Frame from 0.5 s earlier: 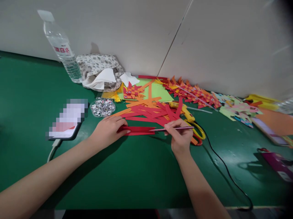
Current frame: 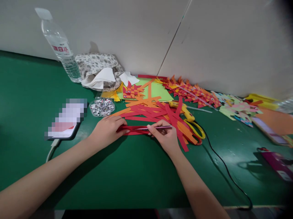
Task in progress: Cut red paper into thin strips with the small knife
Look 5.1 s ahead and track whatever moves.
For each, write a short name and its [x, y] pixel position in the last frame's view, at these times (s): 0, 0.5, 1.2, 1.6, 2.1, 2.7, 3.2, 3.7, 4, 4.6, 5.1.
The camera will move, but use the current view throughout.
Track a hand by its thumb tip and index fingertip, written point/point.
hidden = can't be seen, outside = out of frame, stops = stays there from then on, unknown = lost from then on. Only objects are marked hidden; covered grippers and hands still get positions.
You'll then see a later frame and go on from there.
small pink craft knife: [155, 128] [166, 126] [173, 125] [155, 127] [157, 127] [157, 127] [166, 126] [163, 127] [165, 127] [157, 126] [162, 125]
left hand: [127, 130]/[123, 127] [127, 130]/[123, 127] [127, 130]/[123, 127] [127, 130]/[124, 126] [127, 130]/[123, 127] [127, 130]/[123, 127] [127, 129]/[124, 127] [127, 129]/[123, 127] [120, 130]/[120, 130] stops
right hand: [148, 126]/[152, 130] [159, 122]/[165, 128] [166, 122]/[171, 127] [148, 126]/[152, 129] [151, 125]/[155, 129] [150, 125]/[154, 129] [159, 124]/[164, 128] [156, 125]/[161, 129] [157, 124]/[162, 129] [150, 125]/[155, 129] [156, 123]/[161, 127]

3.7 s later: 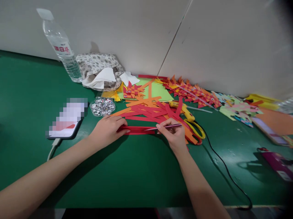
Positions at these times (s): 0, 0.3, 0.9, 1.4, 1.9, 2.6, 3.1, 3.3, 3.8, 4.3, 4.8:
small pink craft knife: [164, 127] [166, 127] [157, 126] [163, 125] [170, 125] [157, 127] [164, 125] [167, 125] [155, 128] [157, 127] [162, 126]
left hand: [128, 129]/[124, 127] [121, 129]/[120, 129] stops
right hand: [157, 125]/[161, 129] [158, 124]/[162, 129] [150, 124]/[155, 129] [157, 123]/[161, 127] [163, 121]/[168, 126] [150, 126]/[154, 129] [157, 124]/[162, 127] [160, 122]/[165, 127] [149, 127]/[153, 130] [149, 126]/[154, 129] [156, 124]/[161, 127]

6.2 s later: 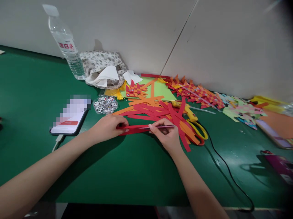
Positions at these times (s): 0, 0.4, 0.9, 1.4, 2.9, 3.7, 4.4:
small pink craft knife: [157, 127] [159, 127] [163, 125] [166, 125] [156, 130] [159, 126] [161, 127]
folded red paper sheet: [137, 129] [137, 130] [138, 129] [138, 128] [140, 141] [141, 143] [141, 138]
left hand: [126, 129]/[126, 130] [126, 129]/[126, 130] [127, 129]/[126, 130] [127, 129]/[126, 130] [141, 126]/[141, 122] [141, 127]/[141, 124] [142, 133]/[139, 125]
right hand: [150, 126]/[153, 129] [151, 126]/[155, 129] [156, 124]/[160, 127] [159, 123]/[163, 126] [141, 133]/[153, 132] [144, 130]/[155, 131] [144, 129]/[156, 130]

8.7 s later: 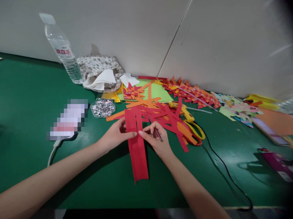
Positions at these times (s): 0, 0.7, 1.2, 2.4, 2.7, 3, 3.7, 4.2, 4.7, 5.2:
small pink craft knife: [156, 130] [155, 130] [154, 130] [153, 130] [153, 129] [157, 127] [155, 129] [157, 128] [153, 130] [162, 126]
right hand: [141, 132]/[153, 134] [140, 133]/[153, 135] [139, 133]/[151, 135] [139, 132]/[153, 136] [140, 132]/[153, 136] [143, 130]/[155, 133] [142, 134]/[153, 138] [144, 134]/[155, 137] [142, 137]/[151, 139] [148, 127]/[158, 132]

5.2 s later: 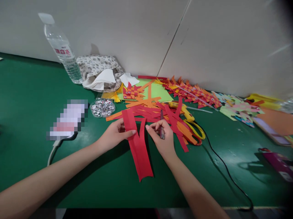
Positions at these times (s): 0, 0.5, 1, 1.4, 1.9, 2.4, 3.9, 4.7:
small pink craft knife: [162, 126] [174, 127] [172, 125] [185, 124] [182, 119] [167, 126] [164, 122] [159, 124]
folded red paper sheet: [138, 145] [150, 127] [150, 122] [145, 125] [144, 126] [142, 128] [140, 130] [136, 131]
left hand: [138, 131]/[137, 124] [131, 122]/[125, 116] [135, 137]/[138, 128] [130, 129]/[127, 128] [126, 128]/[129, 123] [127, 128]/[131, 129] [128, 131]/[137, 126] [130, 132]/[134, 122]
right hand: [148, 126]/[157, 131] [159, 121]/[167, 130] [155, 122]/[165, 126] [170, 117]/[178, 119] [199, 123]/[181, 117] [158, 120]/[161, 121] [157, 119]/[155, 124] [143, 124]/[149, 129]

